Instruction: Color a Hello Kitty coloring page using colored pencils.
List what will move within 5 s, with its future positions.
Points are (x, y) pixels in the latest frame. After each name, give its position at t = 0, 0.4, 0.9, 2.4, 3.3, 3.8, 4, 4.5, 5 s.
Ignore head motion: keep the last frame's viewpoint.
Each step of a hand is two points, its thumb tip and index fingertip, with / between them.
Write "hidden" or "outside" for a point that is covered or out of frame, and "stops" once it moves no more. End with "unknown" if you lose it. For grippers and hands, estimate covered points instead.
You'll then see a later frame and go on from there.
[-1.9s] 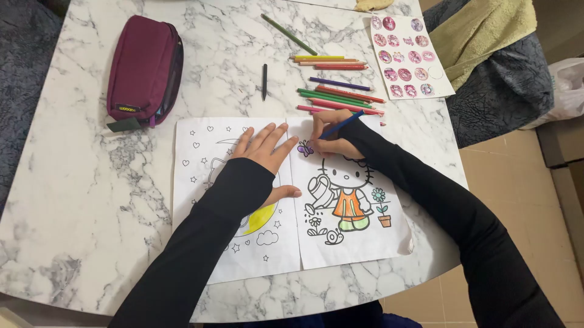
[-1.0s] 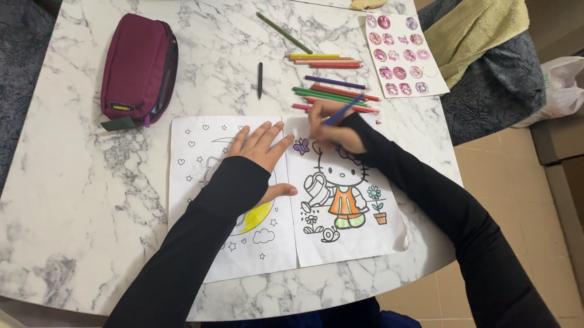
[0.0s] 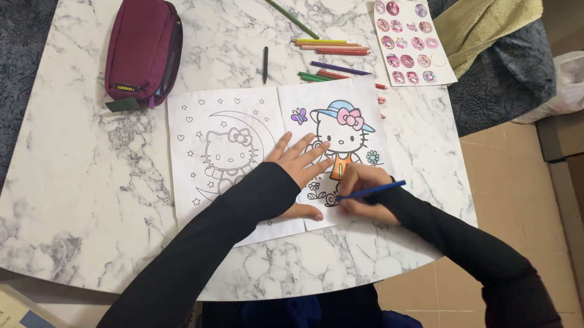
blue colored pencil: (370, 190) (371, 206) (370, 207) (369, 212) (370, 206) (372, 208) (371, 207) (375, 210) (375, 211)
right hand: (345, 202)/(346, 196) (341, 207)/(347, 205) (340, 206)/(349, 206) (339, 208)/(350, 209) (341, 205)/(349, 205) (341, 205)/(350, 206) (342, 204)/(350, 205) (342, 208)/(356, 207) (343, 211)/(356, 212)

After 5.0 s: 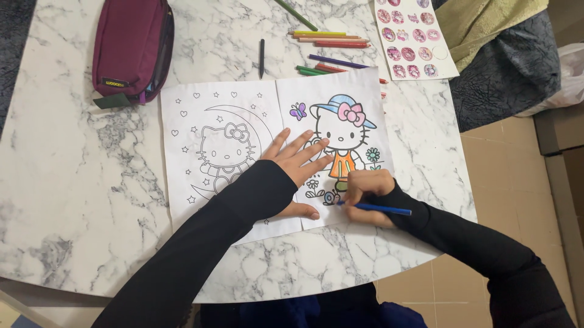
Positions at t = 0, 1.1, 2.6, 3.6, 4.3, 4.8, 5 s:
blue colored pencil: (375, 208) (375, 208) (372, 208) (369, 206) (370, 208) (368, 227) (366, 221)
left hand: (320, 222)/(332, 157) (320, 221)/(332, 157) (320, 222)/(332, 158) (319, 222)/(332, 158) (320, 223)/(332, 159) (318, 220)/(331, 173) (316, 220)/(331, 171)

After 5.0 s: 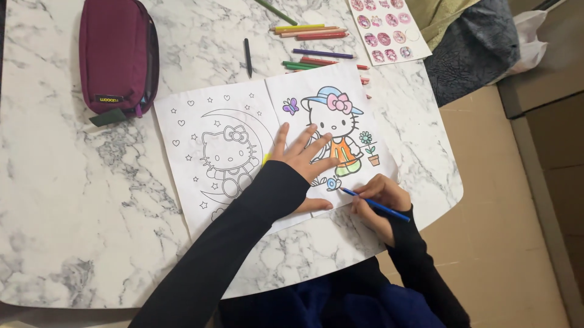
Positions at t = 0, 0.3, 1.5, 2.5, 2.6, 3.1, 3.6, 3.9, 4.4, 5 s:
blue colored pencil: (374, 204) (374, 201) (374, 203) (372, 201) (374, 206) (369, 208) (362, 211) (363, 210) (362, 210) (496, 161)
left hand: (330, 210)/(339, 162) (331, 208)/(338, 161) (332, 211)/(338, 163) (332, 213)/(337, 163) (333, 213)/(336, 163) (332, 212)/(337, 163) (331, 213)/(336, 164) (331, 212)/(337, 163) (333, 213)/(337, 161) (297, 149)/(297, 116)
right hand: (355, 200)/(362, 197) (356, 196)/(363, 196) (355, 198)/(362, 199) (353, 196)/(360, 195) (353, 202)/(360, 201) (350, 206)/(358, 201) (345, 209)/(351, 203) (346, 206)/(353, 200) (345, 206)/(350, 199) (451, 152)/(446, 147)

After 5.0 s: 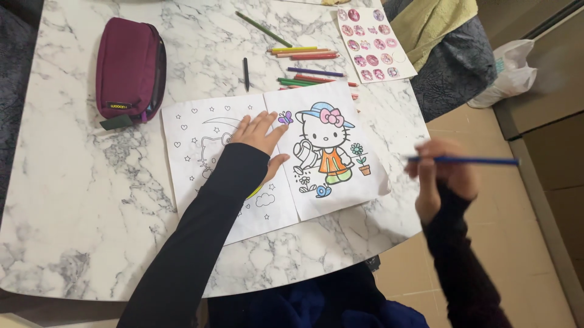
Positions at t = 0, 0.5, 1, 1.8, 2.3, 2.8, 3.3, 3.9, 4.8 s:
blue colored pencil: (463, 160) (331, 68) (312, 64) stops
pink colored pencil: hidden (306, 90) (306, 90) (306, 90) (304, 90) (328, 42) (349, 65) (335, 160) (333, 183)
left hand: (287, 158)/(287, 127) (291, 168)/(292, 135) (291, 165)/(292, 134) (291, 165)/(292, 134) (292, 165)/(292, 133) (292, 165)/(293, 134) (288, 165)/(289, 131) (289, 167)/(289, 135) (294, 172)/(290, 132)
right hand: (426, 156)/(423, 152) (334, 76)/(334, 67) (329, 73)/(328, 67) (314, 93)/(314, 89) (311, 93)/(310, 89) (325, 54)/(322, 59) (332, 69)/(331, 59) (323, 170)/(323, 164) (321, 185)/(329, 181)

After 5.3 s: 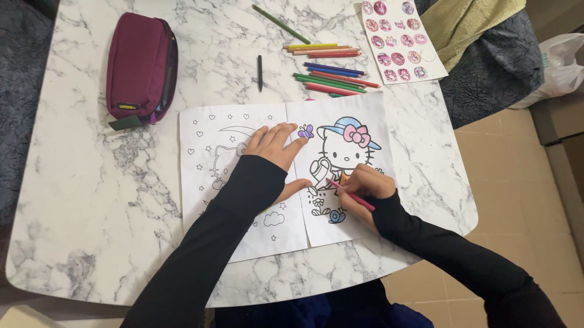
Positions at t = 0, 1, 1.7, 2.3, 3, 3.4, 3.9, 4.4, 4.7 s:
pink colored pencil: (351, 195) (345, 201) (352, 200) (347, 195) (344, 200) (349, 188) (353, 184) (357, 176) (358, 176)
right hand: (339, 195)/(347, 194) (333, 199)/(341, 201) (340, 195)/(349, 198) (338, 193)/(348, 197) (333, 197)/(341, 199) (338, 186)/(346, 187) (341, 184)/(350, 185) (347, 177)/(354, 179) (347, 179)/(354, 181)

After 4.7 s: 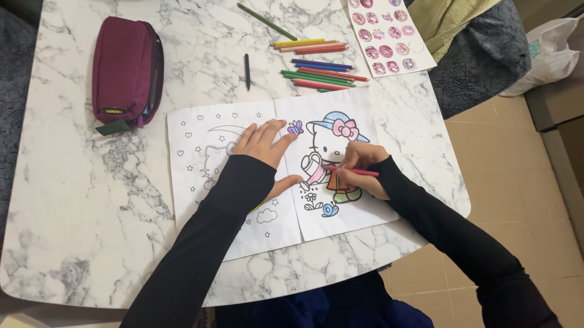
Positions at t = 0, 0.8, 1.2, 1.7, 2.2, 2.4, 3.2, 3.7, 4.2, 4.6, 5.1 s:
pink colored pencil: (350, 170) (365, 164) (348, 183) (350, 184) (350, 189) (349, 188) (347, 192) (346, 193) (349, 181) stops
right hand: (339, 173)/(346, 175) (353, 160)/(352, 162) (333, 186)/(343, 185) (336, 181)/(346, 183) (334, 188)/(346, 189) (334, 185)/(346, 187) (333, 189)/(343, 191) (332, 191)/(341, 191) (336, 181)/(344, 182) stops

